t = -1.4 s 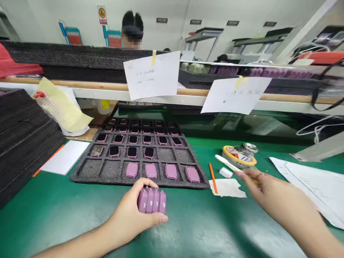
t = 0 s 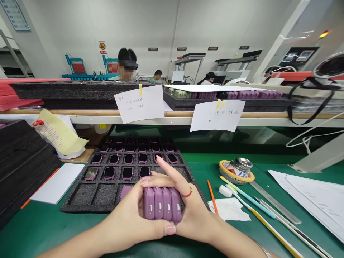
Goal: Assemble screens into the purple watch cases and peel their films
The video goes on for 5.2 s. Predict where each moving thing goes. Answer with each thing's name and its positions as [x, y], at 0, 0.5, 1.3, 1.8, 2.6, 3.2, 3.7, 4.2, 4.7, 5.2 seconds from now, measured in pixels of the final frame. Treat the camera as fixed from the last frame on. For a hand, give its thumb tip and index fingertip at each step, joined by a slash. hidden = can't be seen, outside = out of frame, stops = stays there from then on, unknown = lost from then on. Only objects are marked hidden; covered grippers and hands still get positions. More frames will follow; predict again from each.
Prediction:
stack of purple watch cases: [162, 204] [161, 207] [160, 210] [162, 213] [165, 214] [158, 212] [155, 220] [156, 223] [160, 218] [157, 214]
left hand: [178, 228]/[165, 186] [181, 235]/[166, 189] [178, 238]/[168, 191] [180, 239]/[168, 193] [165, 217]/[170, 194] [170, 215]/[164, 190] [174, 235]/[166, 193] [168, 229]/[168, 201] [164, 227]/[166, 188] [180, 244]/[168, 185]
right hand: [151, 230]/[158, 159] [149, 228]/[157, 159] [148, 233]/[158, 160] [150, 235]/[158, 163] [153, 223]/[158, 163] [150, 227]/[154, 167] outside/[171, 167] [176, 184]/[152, 163] [142, 248]/[151, 165] [147, 229]/[155, 169]

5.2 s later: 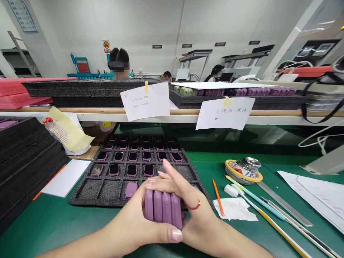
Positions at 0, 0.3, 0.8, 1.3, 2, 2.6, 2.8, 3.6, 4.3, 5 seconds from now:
stack of purple watch cases: [163, 209] [153, 197] [153, 201] [153, 204] [151, 202] [143, 205] [144, 206] [150, 196] [152, 203] [150, 205]
purple watch case: hidden hidden hidden hidden hidden [159, 201] [159, 201] [163, 183] [166, 171] [166, 171]
clear screen film: hidden hidden [157, 169] [151, 170] [159, 199] hidden hidden hidden hidden hidden
clear screen film: hidden hidden hidden hidden hidden hidden hidden hidden [177, 162] [156, 205]
left hand: [187, 237]/[173, 181] [157, 183]/[168, 185] [148, 186]/[169, 193] [146, 181]/[169, 195] [147, 183]/[160, 186] [149, 178]/[168, 195] [150, 180]/[167, 193] [149, 172]/[162, 191] [153, 179]/[166, 192] [150, 180]/[165, 192]
right hand: [153, 222]/[162, 165] [162, 209]/[167, 191] [167, 216]/[168, 179] [160, 222]/[159, 174] [176, 227]/[158, 222] [159, 216]/[156, 183] [161, 213]/[154, 183] [156, 210]/[160, 193] [190, 164]/[191, 167] [173, 230]/[152, 228]

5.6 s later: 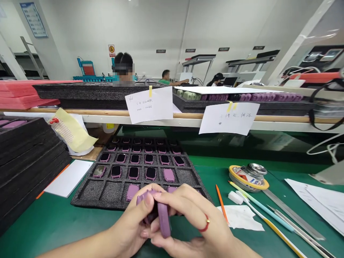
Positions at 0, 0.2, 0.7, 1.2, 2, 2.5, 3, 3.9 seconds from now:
stack of purple watch cases: [148, 209] [144, 211] [146, 197] [154, 200] [155, 209] [154, 208] [153, 210] hidden
purple watch case: [164, 217] [160, 213] [183, 168] [184, 175] stops
clear screen film: hidden hidden hidden hidden [178, 159] [163, 209] hidden hidden
left hand: [152, 191]/[163, 201] [149, 184]/[158, 196] [155, 179]/[154, 185] [152, 175]/[167, 193] [153, 178]/[173, 198] [152, 179]/[169, 198] [155, 183]/[167, 201] outside/[183, 252]
right hand: [156, 229]/[155, 197] [158, 231]/[160, 192] [180, 175]/[179, 165] [171, 196]/[169, 180] [198, 172]/[202, 164] [180, 219]/[166, 213] [152, 235]/[152, 192] [144, 187]/[145, 174]

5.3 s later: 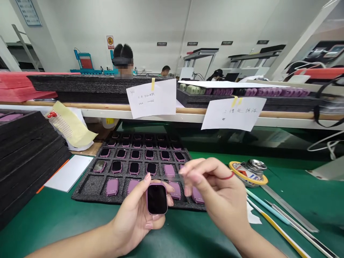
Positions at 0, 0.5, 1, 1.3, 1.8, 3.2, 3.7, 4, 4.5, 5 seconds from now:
purple watch case: [157, 199] [156, 200] [158, 201] [157, 201] [155, 195] [92, 184] stops
bunch of purple watch cases: hidden hidden hidden hidden hidden [133, 166] [169, 189] [171, 235] [169, 198] [180, 206]
clear screen film: [176, 179] [164, 188] hidden hidden hidden hidden hidden hidden hidden hidden
left hand: [153, 173]/[170, 191] [153, 172]/[167, 191] [154, 176]/[166, 189] [153, 172]/[164, 191] [153, 168]/[164, 184] [114, 162]/[110, 160] [136, 164]/[130, 161] [154, 156]/[157, 166] [162, 169]/[181, 180] [183, 192]/[184, 181]
right hand: [187, 172]/[190, 183] [176, 201]/[169, 201] [153, 222]/[151, 186] [154, 219]/[156, 185] [154, 214]/[153, 179] [130, 172]/[131, 163] [169, 197]/[158, 182] [174, 236]/[155, 214] [162, 209]/[157, 166] [166, 215]/[179, 158]

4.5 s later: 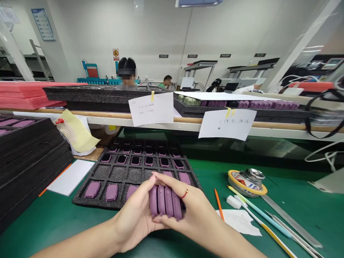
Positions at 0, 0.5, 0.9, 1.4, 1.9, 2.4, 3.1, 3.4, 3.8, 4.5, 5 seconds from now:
bunch of purple watch cases: [166, 202] [175, 209] [175, 209] [164, 205] [151, 199] [150, 200] [153, 206] [151, 208] [148, 207] [148, 203] [154, 208]
white cleaning cloth: [239, 221] [239, 221] [239, 221] [239, 221] [229, 217] [265, 173] [174, 202] [155, 199] [154, 202] [151, 203] [175, 190]
left hand: [159, 174]/[177, 186] [177, 195]/[179, 187] [194, 238]/[180, 194] [183, 227]/[169, 193] [166, 210]/[151, 177] [165, 208]/[153, 189] [165, 222]/[157, 195] [166, 221]/[157, 199] [166, 219]/[156, 202] [167, 220]/[156, 202] [167, 225]/[156, 199]
right hand: [160, 214]/[155, 171] [162, 219]/[173, 164] [161, 226]/[174, 163] [154, 229]/[166, 170] [238, 211]/[235, 215] [263, 169]/[267, 174] [167, 200]/[165, 201] [150, 200]/[150, 203] [150, 204]/[150, 207] [152, 202]/[152, 205] [167, 191]/[166, 193]

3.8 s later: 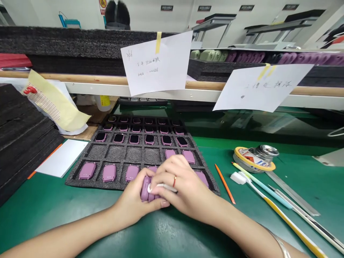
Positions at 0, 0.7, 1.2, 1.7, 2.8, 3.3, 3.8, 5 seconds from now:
bunch of purple watch cases: [149, 189] [149, 185] [155, 190] [149, 189] [155, 191] [154, 190] [153, 189] [156, 192]
white cleaning cloth: [157, 187] [155, 190] [188, 175] [155, 199] [266, 153] [267, 153] [273, 149] [151, 194]
left hand: [169, 201]/[157, 184] [171, 202]/[157, 183] [170, 207]/[158, 180] [171, 204]/[157, 184] [171, 211]/[158, 181] [167, 205]/[157, 179] [166, 200]/[156, 178] [172, 218]/[158, 180]
right hand: [151, 188]/[152, 190] [153, 186]/[154, 188] [172, 174]/[171, 176] [154, 188]/[155, 191] [273, 149]/[272, 153] [274, 146]/[274, 151] [277, 145]/[273, 148] [159, 198]/[154, 193]

